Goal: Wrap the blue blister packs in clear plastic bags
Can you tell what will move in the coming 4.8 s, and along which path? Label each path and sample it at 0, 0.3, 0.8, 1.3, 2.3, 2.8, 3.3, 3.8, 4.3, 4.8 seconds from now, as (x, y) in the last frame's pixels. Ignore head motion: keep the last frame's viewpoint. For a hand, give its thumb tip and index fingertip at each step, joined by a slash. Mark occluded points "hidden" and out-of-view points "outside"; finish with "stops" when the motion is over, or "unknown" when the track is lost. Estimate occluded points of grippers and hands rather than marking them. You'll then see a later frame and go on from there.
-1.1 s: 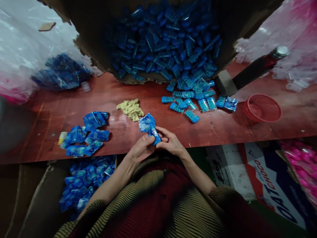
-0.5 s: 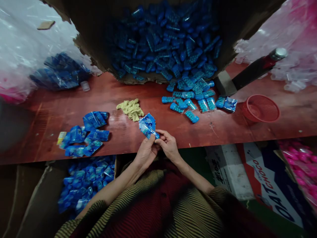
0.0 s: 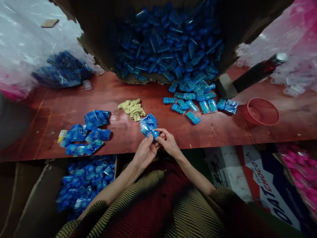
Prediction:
blue blister pack in printed sleeve: (153, 134) (152, 132) (97, 130) hidden hidden hidden hidden hidden hidden hidden
left hand: (154, 133)/(159, 133) (153, 133)/(157, 133) (106, 131)/(107, 130) (74, 124)/(74, 120) (56, 154)/(61, 149) (132, 117)/(130, 109) (136, 114)/(132, 105) (136, 119)/(136, 112) (149, 126)/(146, 116) (149, 127)/(147, 129)
right hand: (155, 138)/(153, 131) (153, 137)/(152, 131) (145, 131)/(142, 125) (91, 125)/(93, 111) (122, 111)/(125, 103) (134, 98)/(135, 96) (151, 128)/(149, 123) (150, 129)/(146, 123) (155, 127)/(154, 123) (150, 128)/(150, 122)

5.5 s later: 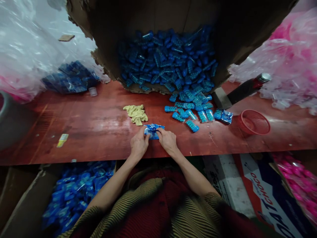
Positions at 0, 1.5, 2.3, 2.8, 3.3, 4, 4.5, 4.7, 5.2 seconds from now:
blue blister pack: (178, 117) (178, 117) (176, 120) (173, 122) (167, 128) (159, 136) (154, 138) (156, 138) (157, 141)
left hand: (148, 135)/(147, 128) (156, 126)/(155, 129) (149, 133)/(149, 137) (148, 134)/(150, 137) (149, 131)/(151, 137) (149, 130)/(150, 133) (150, 131)/(150, 132) (152, 133)/(152, 134) (154, 134)/(156, 134)
right hand: (157, 132)/(156, 130) (160, 125)/(159, 130) (172, 121)/(173, 117) (174, 118)/(172, 113) (172, 129)/(173, 120) (163, 143)/(167, 134) (157, 147)/(160, 138) (158, 146)/(159, 137) (157, 148)/(159, 133)

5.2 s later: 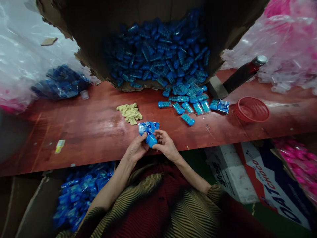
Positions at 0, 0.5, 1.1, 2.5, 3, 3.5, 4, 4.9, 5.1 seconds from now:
blue blister pack: (151, 139) (153, 140) (154, 140) (156, 139) (157, 138) (156, 138) (156, 138) (117, 138) (95, 141)
left hand: (148, 132)/(150, 132) (154, 136)/(157, 135) (156, 137)/(158, 136) (160, 137)/(162, 138) (163, 139)/(164, 138) (162, 139)/(163, 138) (163, 140)/(165, 137) (116, 137)/(123, 137) (90, 145)/(105, 138)
right hand: (151, 146)/(153, 131) (152, 155)/(152, 124) (156, 153)/(152, 125) (160, 151)/(152, 127) (161, 151)/(153, 127) (165, 148)/(152, 130) (162, 148)/(154, 129) (150, 139)/(146, 131) (144, 130)/(141, 125)

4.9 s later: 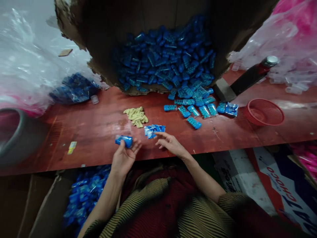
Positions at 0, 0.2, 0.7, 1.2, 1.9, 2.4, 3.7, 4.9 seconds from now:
crumpled yellow cloth: (136, 116) (136, 116) (127, 117) (128, 117) (133, 119) stops
blue blister pack: (124, 141) (104, 143) (97, 142) stops
left hand: (123, 140)/(130, 139) (100, 147)/(113, 140) (129, 125)/(122, 115) (132, 120)/(132, 115) (149, 131)/(146, 123) (147, 136)/(147, 128) (144, 135)/(139, 130) (145, 136)/(143, 138)
right hand: (156, 142)/(152, 134) (150, 133)/(147, 128) (130, 121)/(128, 118) (156, 133)/(157, 123) (158, 130)/(159, 123) (150, 125)/(147, 123) (155, 133)/(152, 129) (156, 128)/(155, 130)

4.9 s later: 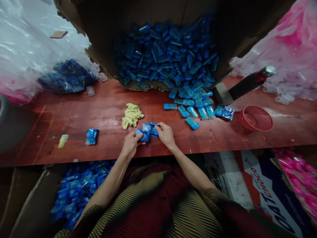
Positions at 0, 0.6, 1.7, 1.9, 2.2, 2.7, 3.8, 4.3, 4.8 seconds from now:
blue blister pack: (192, 123) (192, 123) (191, 122) (180, 125) (170, 127) (165, 132) (160, 134) (159, 135) (152, 134)
left hand: (144, 133)/(141, 135) (150, 131)/(148, 131) (151, 130)/(150, 134) (150, 131)/(150, 133) (148, 130)/(150, 134) (148, 129)/(150, 133) (146, 126)/(148, 132) (147, 128)/(149, 130) (151, 127)/(151, 128)
right hand: (155, 126)/(153, 127) (151, 130)/(150, 128) (188, 125)/(190, 120) (179, 127)/(178, 121) (169, 130)/(167, 124) (163, 135)/(161, 127) (162, 139)/(158, 132) (161, 140)/(157, 133) (153, 140)/(151, 131)

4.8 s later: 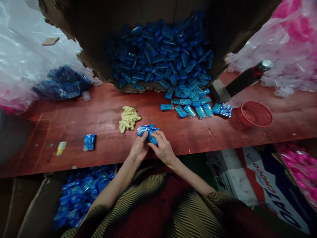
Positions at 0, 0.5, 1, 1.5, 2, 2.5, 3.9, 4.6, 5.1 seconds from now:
stack of blue printed plastic sleeves: (149, 128) (148, 129) (147, 131) (147, 131) (147, 131) (147, 133) (147, 131) (147, 130) (143, 132)
blue blister pack: (150, 137) (152, 139) (155, 139) (156, 138) (153, 137) (97, 133) (95, 133) stops
left hand: (149, 129)/(149, 131) (150, 134)/(154, 131) (155, 136)/(159, 134) (156, 135)/(160, 134) (153, 137)/(156, 136) (95, 133)/(110, 132) (143, 136)/(136, 128) (148, 128)/(147, 131) (142, 131)/(139, 133)
right hand: (151, 142)/(149, 133) (154, 143)/(155, 126) (156, 147)/(152, 128) (158, 141)/(154, 130) (154, 141)/(151, 129) (144, 132)/(144, 119) (149, 133)/(146, 129) (150, 127)/(149, 131) (149, 135)/(146, 127)

